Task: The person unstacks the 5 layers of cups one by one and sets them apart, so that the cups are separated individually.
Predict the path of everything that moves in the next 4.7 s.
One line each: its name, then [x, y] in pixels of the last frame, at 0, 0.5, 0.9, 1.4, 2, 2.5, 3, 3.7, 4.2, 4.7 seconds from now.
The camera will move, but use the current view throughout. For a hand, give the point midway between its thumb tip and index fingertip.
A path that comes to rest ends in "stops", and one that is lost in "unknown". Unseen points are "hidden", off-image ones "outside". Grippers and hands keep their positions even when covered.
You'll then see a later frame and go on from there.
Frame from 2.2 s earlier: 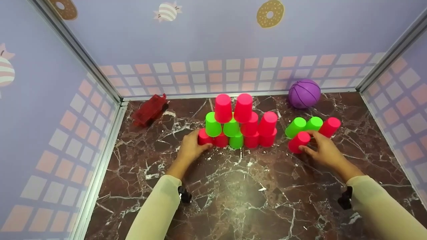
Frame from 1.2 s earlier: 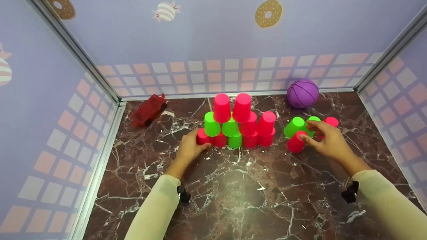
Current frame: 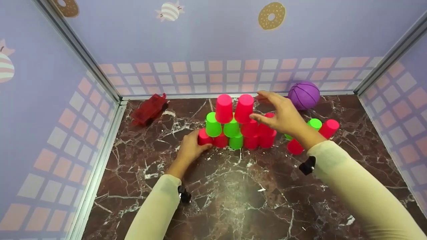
pink plastic cup: [244, 108] [244, 107] [245, 107] [262, 104] [287, 105] [300, 112] [314, 122] [325, 132] [317, 143] [316, 143]
right hand: [251, 102] [241, 102] [241, 101] [259, 97] [283, 98] [296, 107] [310, 117] [322, 126] [314, 138] [313, 138]

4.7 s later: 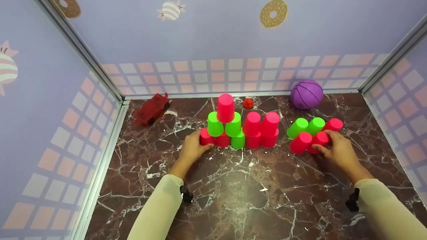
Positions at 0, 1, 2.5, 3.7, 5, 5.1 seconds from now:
pink plastic cup: [225, 108] [225, 108] [225, 108] [225, 108] [238, 100] [243, 98]
right hand: [316, 137] [315, 138] [315, 136] [244, 99] [236, 95] [240, 94]

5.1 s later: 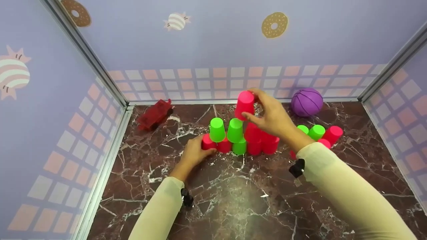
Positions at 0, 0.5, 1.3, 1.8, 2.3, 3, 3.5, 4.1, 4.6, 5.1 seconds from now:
pink plastic cup: [244, 105] [277, 100] [322, 113] [338, 126] [347, 134] [340, 147] stops
right hand: [242, 101] [275, 96] [320, 109] [337, 122] [346, 131] [338, 144] [335, 145] [337, 137] [308, 123] [277, 123]

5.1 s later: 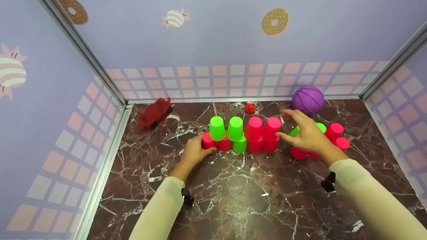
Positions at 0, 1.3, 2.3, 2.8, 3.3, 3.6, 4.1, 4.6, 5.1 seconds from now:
pink plastic cup: [272, 129] [282, 128] [303, 145] [302, 150] [305, 160] [306, 163] [306, 163] [303, 166] [303, 166]
right hand: [278, 121] [282, 122] [303, 138] [302, 145] [305, 155] [306, 158] [305, 159] [305, 152] [290, 132]

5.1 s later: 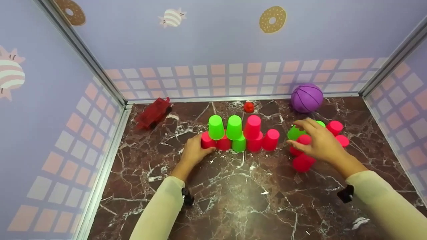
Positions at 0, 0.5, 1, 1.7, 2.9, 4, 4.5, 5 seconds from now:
pink plastic cup: [252, 127] [252, 127] [252, 127] [260, 125] [310, 134] [329, 154] [325, 161] [325, 160]
right hand: [289, 131] [262, 123] [251, 121] [259, 118] [308, 126] [325, 149] [322, 156] [321, 155]

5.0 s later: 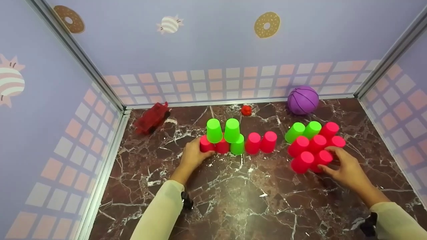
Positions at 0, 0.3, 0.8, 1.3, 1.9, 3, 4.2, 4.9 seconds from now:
green plastic cup: [232, 131] [232, 131] [232, 131] [232, 131] [232, 131] [232, 131] [259, 126] [296, 131]
right hand: [318, 156] [318, 156] [318, 145] [292, 129] [255, 127] [232, 124] [258, 121] [295, 126]

